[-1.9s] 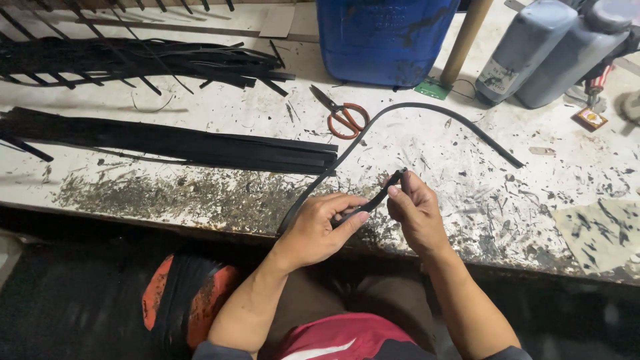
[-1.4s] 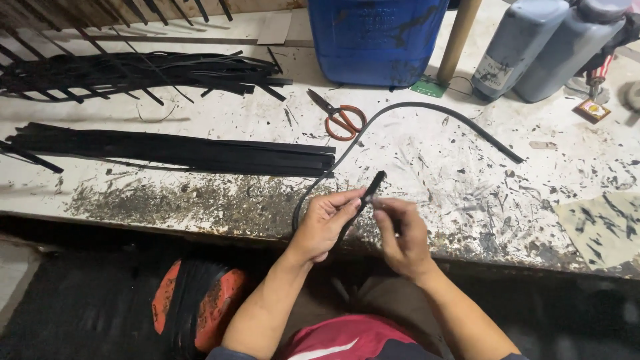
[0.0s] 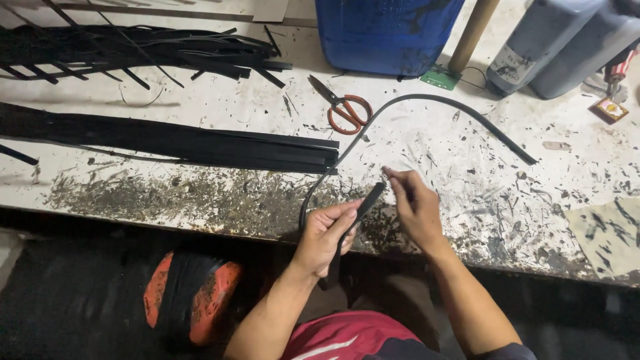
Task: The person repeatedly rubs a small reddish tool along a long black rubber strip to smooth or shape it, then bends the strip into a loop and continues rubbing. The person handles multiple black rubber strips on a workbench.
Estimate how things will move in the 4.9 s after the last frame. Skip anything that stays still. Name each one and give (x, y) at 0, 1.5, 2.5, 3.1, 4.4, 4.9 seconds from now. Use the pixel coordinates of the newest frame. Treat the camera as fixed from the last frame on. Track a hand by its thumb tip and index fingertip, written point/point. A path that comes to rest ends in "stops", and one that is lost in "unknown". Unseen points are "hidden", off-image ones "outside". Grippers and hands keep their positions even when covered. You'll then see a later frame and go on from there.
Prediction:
long black rubber strip: (326, 173) (329, 177) (321, 182) (325, 184) (345, 191) (342, 197)
small reddish rubbing tool: (387, 173) (395, 175) (372, 189) (346, 216) (366, 203) (380, 191)
right hand: (388, 190)/(385, 186) (395, 193)/(390, 190) (380, 191)/(370, 187) (368, 214)/(355, 208) (375, 206)/(364, 195) (386, 196)/(374, 190)

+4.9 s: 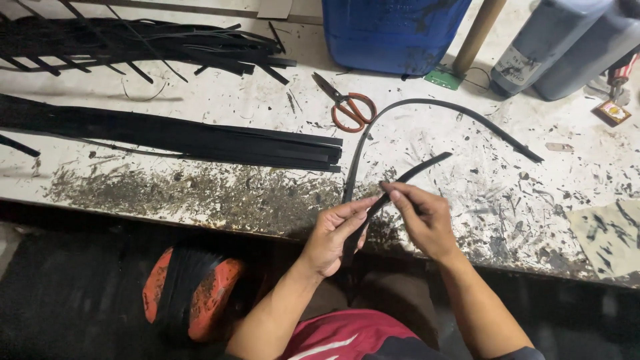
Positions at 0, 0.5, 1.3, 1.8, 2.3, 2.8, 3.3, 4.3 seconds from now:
long black rubber strip: (348, 192) (361, 191) (357, 190) (363, 191) stops
small reddish rubbing tool: (386, 187) (392, 181) (375, 195) (389, 188) (358, 208) (376, 193) (351, 217) (382, 189)
right hand: (392, 192)/(380, 186) (393, 195)/(383, 178) (381, 200)/(371, 194) (389, 203)/(381, 189) (368, 213)/(358, 199) (382, 201)/(371, 192) (363, 222)/(354, 205) (383, 202)/(372, 190)

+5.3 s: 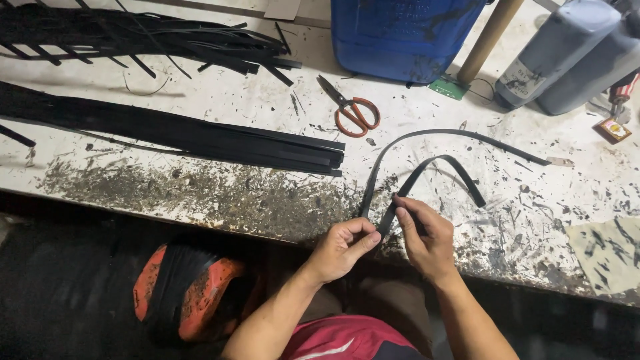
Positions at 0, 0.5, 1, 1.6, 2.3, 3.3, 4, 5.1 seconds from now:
long black rubber strip: (385, 222) (377, 216) (371, 218) (373, 215) (368, 209) (366, 217) (386, 189) (384, 185)
small reddish rubbing tool: (397, 200) (381, 207) (376, 211) (381, 212) (386, 190) (372, 200) (365, 206) (352, 219)
left hand: (379, 236)/(379, 243) (376, 227)/(377, 237) (374, 222)/(375, 232) (372, 216)/(375, 229) (360, 217)/(365, 230) (356, 220)/(361, 235) (360, 220)/(367, 226) (361, 211)/(366, 223)
right hand: (402, 208)/(396, 199) (385, 215)/(378, 208) (382, 216)/(374, 209) (388, 218)/(378, 210) (394, 196)/(383, 189) (380, 200)/(373, 198) (363, 209)/(359, 208) (365, 211)/(363, 211)

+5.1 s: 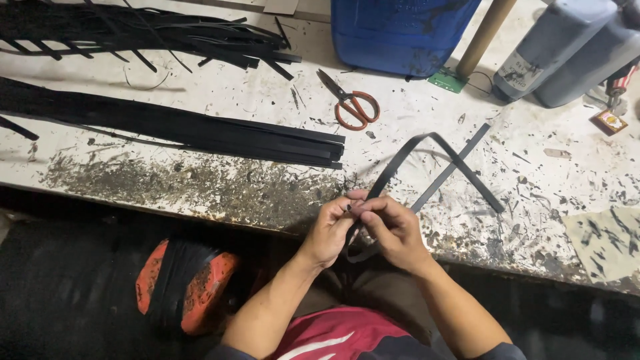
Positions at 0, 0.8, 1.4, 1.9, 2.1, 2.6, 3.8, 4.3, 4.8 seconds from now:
long black rubber strip: (386, 175) (400, 165) (393, 176) (410, 149) (436, 145) (428, 137) (452, 141) (451, 137) (450, 164)
small reddish rubbing tool: (355, 209) (363, 202) (410, 155) (355, 202) (402, 161) (359, 199) (388, 180) (360, 202) (388, 182)
left hand: (363, 202)/(369, 213) (361, 197)/(362, 215) (354, 203)/(359, 215) (361, 192)/(365, 201) (357, 199)/(363, 212) (355, 202)/(364, 208) (362, 199)/(366, 210) (366, 194)/(371, 206) (360, 202)/(364, 213)
right hand: (368, 201)/(366, 201) (369, 199)/(366, 198) (408, 161)/(403, 164) (362, 199)/(359, 199) (406, 167)/(401, 168) (370, 190)/(367, 189) (383, 191)/(381, 186) (363, 205)/(363, 199) (397, 187)/(398, 179)

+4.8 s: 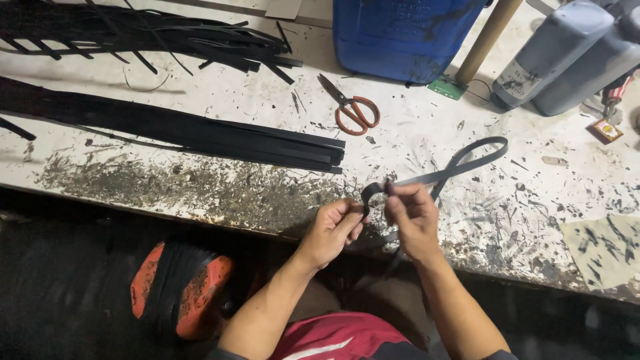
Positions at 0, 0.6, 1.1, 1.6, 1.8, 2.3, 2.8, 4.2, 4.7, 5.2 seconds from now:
long black rubber strip: (450, 172) (450, 175) (453, 170) (458, 184) (458, 181) (458, 179) (460, 181) (457, 179) (465, 189) (466, 187)
small reddish rubbing tool: (388, 188) (394, 180) (397, 184) (368, 201) (363, 202) (388, 182) (389, 182) (371, 190) (408, 179) (376, 189)
right hand: (397, 193)/(398, 186) (392, 194)/(392, 187) (399, 192)/(401, 187) (370, 207)/(370, 199) (369, 206)/(370, 199) (384, 194)/(384, 188) (390, 193)/(389, 188) (377, 196)/(375, 190) (401, 196)/(396, 185) (377, 199)/(370, 188)

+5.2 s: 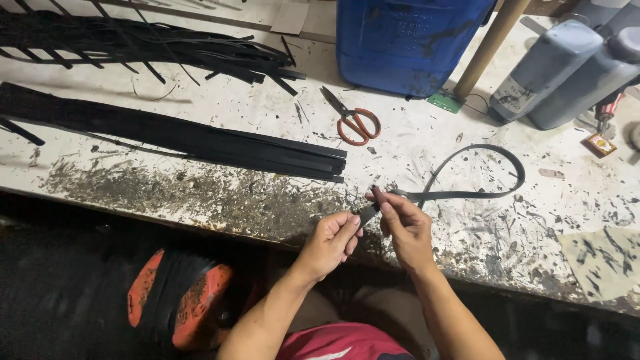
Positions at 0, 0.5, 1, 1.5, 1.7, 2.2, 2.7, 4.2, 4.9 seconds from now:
small reddish rubbing tool: (378, 195) (370, 200) (377, 198) (378, 194) (372, 199) (368, 201) (373, 198) (362, 216) (381, 202)
right hand: (379, 205)/(372, 194) (377, 208)/(370, 199) (377, 209)/(371, 203) (381, 201)/(374, 194) (373, 206)/(367, 200) (371, 206)/(365, 202) (375, 203)/(370, 198) (374, 217)/(365, 205) (384, 216)/(376, 204)

